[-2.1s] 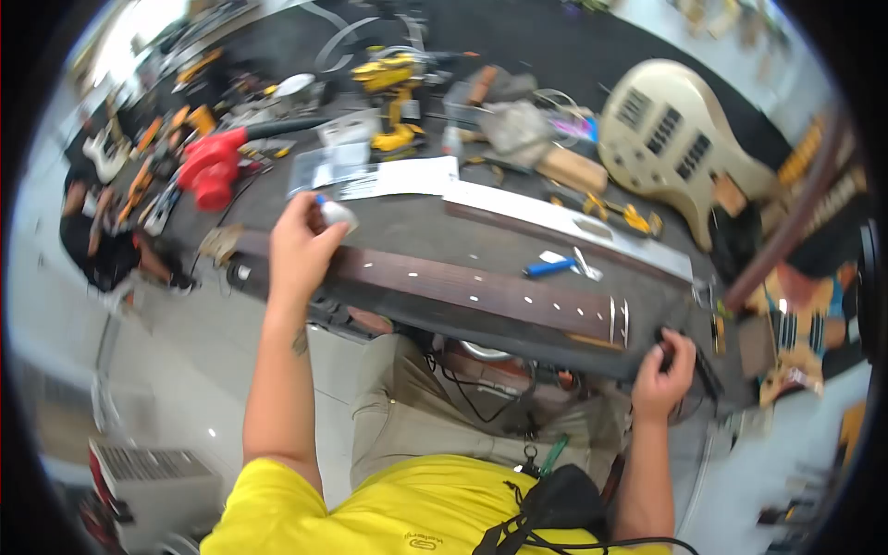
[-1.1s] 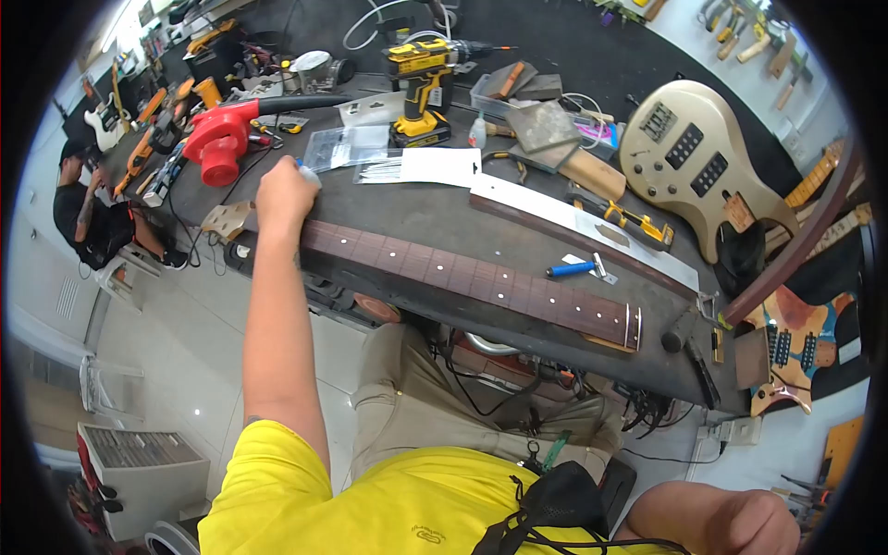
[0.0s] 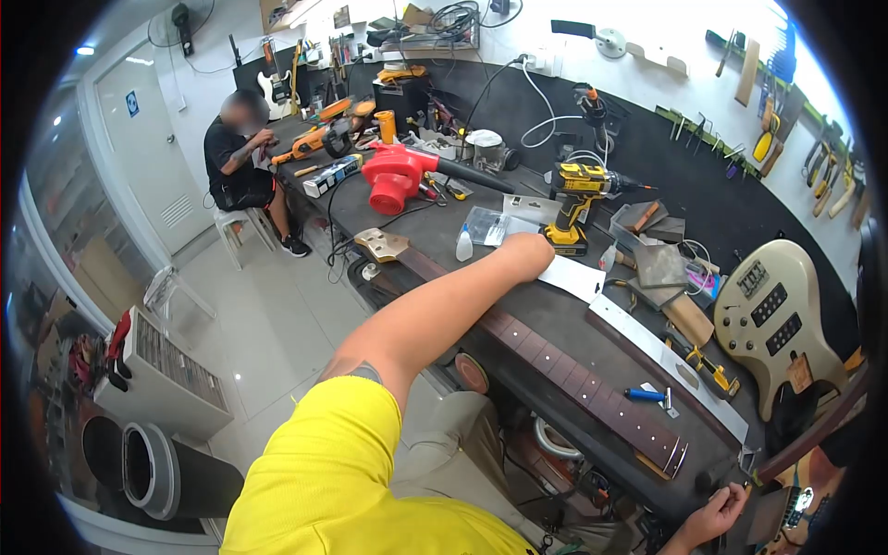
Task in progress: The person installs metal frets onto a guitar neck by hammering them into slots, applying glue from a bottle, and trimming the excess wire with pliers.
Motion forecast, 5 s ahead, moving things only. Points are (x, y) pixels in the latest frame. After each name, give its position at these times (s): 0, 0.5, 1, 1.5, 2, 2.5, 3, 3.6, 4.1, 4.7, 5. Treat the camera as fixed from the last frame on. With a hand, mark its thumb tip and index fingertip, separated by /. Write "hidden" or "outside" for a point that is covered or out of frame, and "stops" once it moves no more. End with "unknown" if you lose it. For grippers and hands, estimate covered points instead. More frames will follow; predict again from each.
piece of silver fret wire: hidden hidden hidden hidden hidden (613, 438) (606, 449) (609, 446) (587, 452) (612, 449) (607, 453)
yellow and grey handled pliers: (692, 357) (692, 357) (692, 357) (692, 357) (722, 345) (623, 489) (613, 490) (611, 493) (614, 494) (611, 492) (606, 493)
left hand: (531, 258)/(531, 259) (523, 241)/(526, 234) (572, 334)/(577, 324) (579, 388)/(585, 381) (525, 352)/(534, 345) (602, 433)/(614, 427) (590, 447)/(609, 440) (585, 448)/(609, 442) (581, 432)/(595, 452) (587, 447)/(584, 500) (589, 451)/(553, 491)
right hand: (727, 488)/(730, 482) (724, 486)/(727, 480) (749, 511)/(754, 507) (730, 409)/(738, 399) (720, 368)/(728, 360) (593, 542)/(604, 513) (585, 544)/(592, 513) (581, 547)/(591, 507) (582, 534)/(598, 488) (572, 534)/(583, 488) (566, 535)/(579, 490)

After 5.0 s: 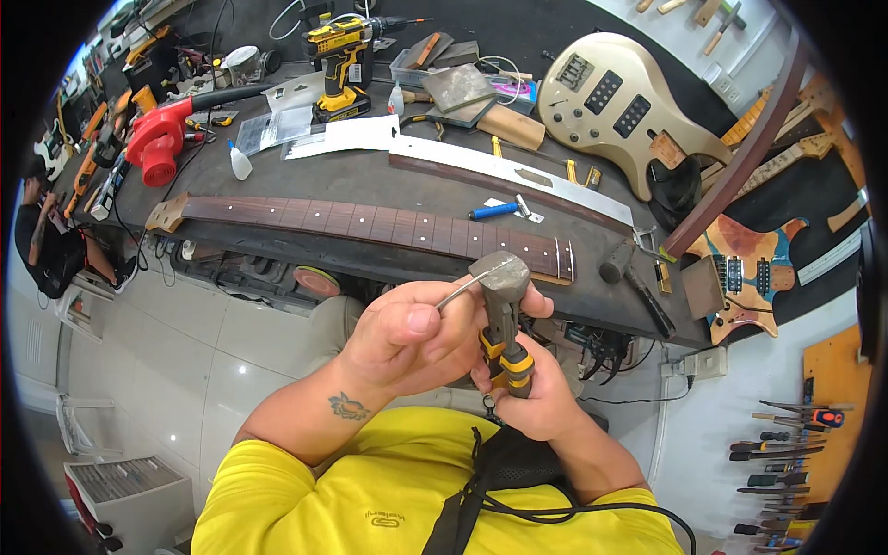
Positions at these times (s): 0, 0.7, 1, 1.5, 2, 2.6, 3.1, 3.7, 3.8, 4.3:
piece of silver fret wire: (469, 284) (475, 280) (469, 270) (453, 248) (462, 269) (443, 289) (450, 294) (449, 290) (452, 287) (463, 254)
yellow and grey handled pliers: (505, 329) (509, 326) (507, 320) (498, 321) (496, 324) (497, 328) (494, 329) (490, 332) (490, 332) (506, 311)
left hand: (424, 291)/(423, 362) (424, 282)/(433, 359) (451, 297)/(469, 251) (430, 256)/(443, 231) (437, 273)/(458, 255) (442, 299)/(451, 268) (400, 352)/(526, 285) (411, 348)/(518, 282) (412, 336)/(522, 274) (419, 264)/(443, 254)
right hand: (494, 394)/(472, 339) (491, 393)/(474, 339) (501, 397)/(469, 337) (498, 395)/(479, 314) (501, 393)/(480, 314) (502, 385)/(481, 326) (490, 398)/(466, 345) (487, 401)/(465, 350) (486, 399)/(465, 348) (497, 373)/(483, 308)

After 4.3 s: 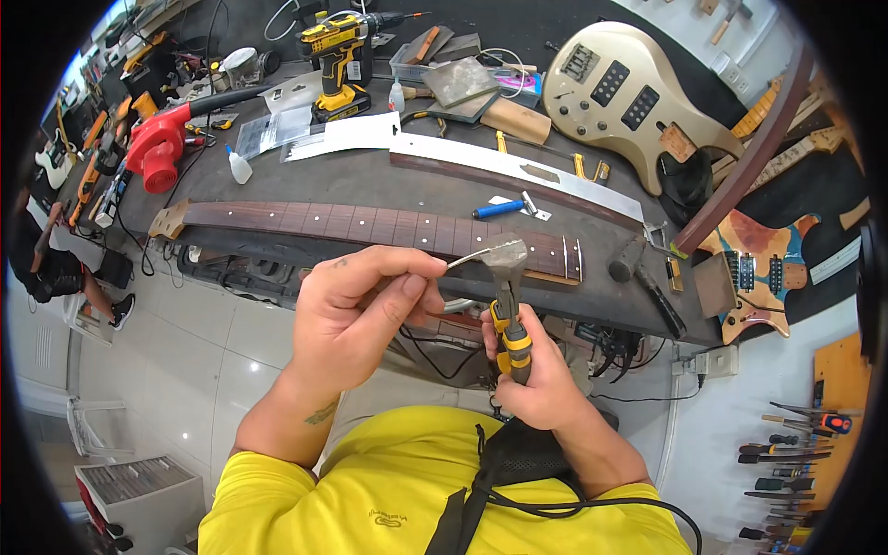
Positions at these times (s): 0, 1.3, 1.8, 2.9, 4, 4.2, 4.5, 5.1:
piece of silver fret wire: (463, 259) (455, 276) (440, 292) (420, 305) (494, 337) (518, 317) (524, 308) (551, 253)
yellow and grey handled pliers: (511, 315) (498, 324) (492, 334) (478, 342) (668, 252) (661, 255) (661, 255) hidden
left hand: (415, 273)/(439, 262) (412, 287)/(435, 274) (387, 298)/(510, 284) (410, 263)/(453, 281) (488, 319)/(501, 329) (513, 301)/(525, 312) (519, 292)/(531, 303) (495, 320)/(505, 313)
right hand: (501, 380)/(487, 313) (507, 388)/(485, 321) (492, 400)/(466, 341) (498, 396)/(485, 331) (660, 264)/(679, 251) (556, 336)/(569, 278) (522, 346)/(530, 274) (555, 280)/(554, 226)

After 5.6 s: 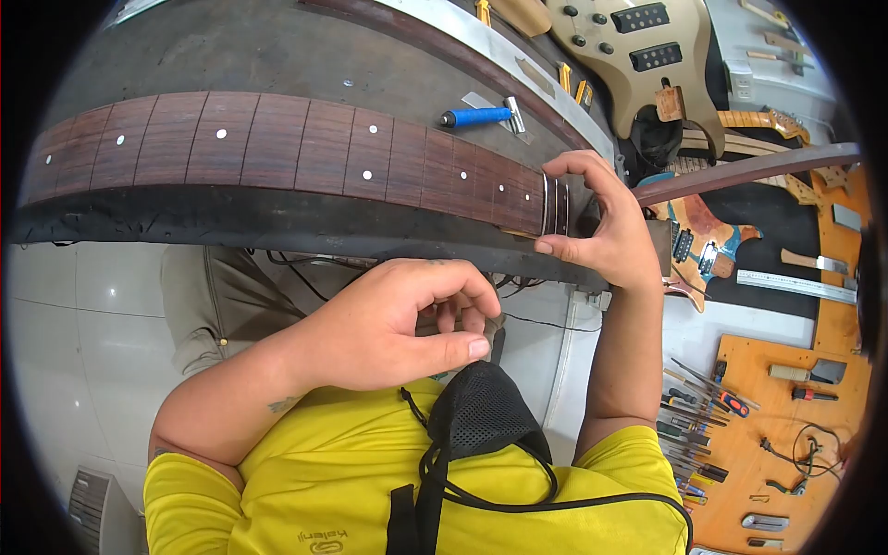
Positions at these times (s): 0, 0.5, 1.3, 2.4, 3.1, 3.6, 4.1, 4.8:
left hand: (482, 347)/(492, 314) (476, 355)/(488, 317) (468, 372)/(485, 317) (458, 385)/(488, 325) (436, 370)/(456, 340) (450, 368)/(463, 341) (517, 230)/(532, 196) (514, 225)/(543, 200)
right hand: (542, 243)/(553, 169) (541, 242)/(552, 169) (533, 250)/(549, 168) (549, 244)/(547, 168) (538, 252)/(544, 168) (537, 251)/(543, 162) (559, 220)/(547, 169) (608, 264)/(618, 247)

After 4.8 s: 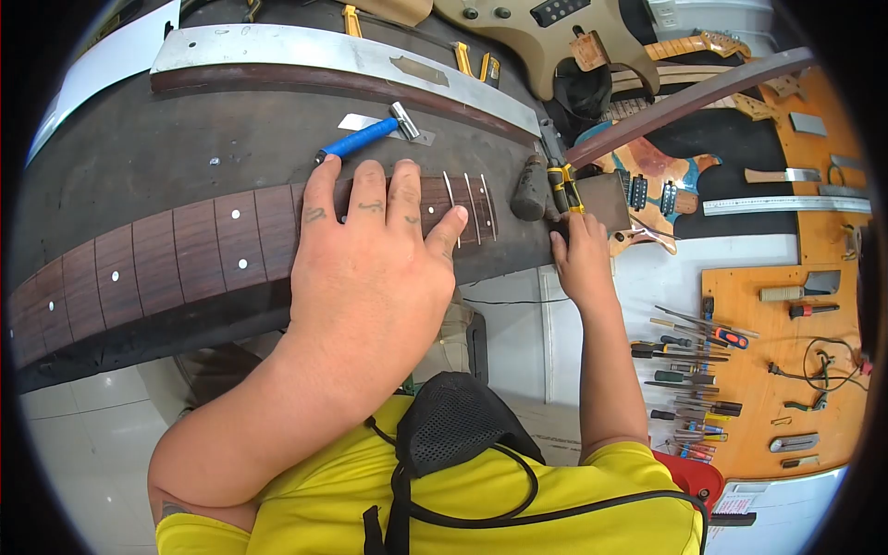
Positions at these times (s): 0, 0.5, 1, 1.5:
black mallet hammer: (545, 205) (546, 205) (542, 188) (545, 176)
left hand: (419, 246)/(448, 207) (416, 246)/(438, 203) (425, 247)/(430, 209) (415, 252)/(433, 211)
right hand: (558, 236)/(565, 215) (562, 261)/(570, 202) (550, 256)/(559, 188) (559, 245)/(563, 180)

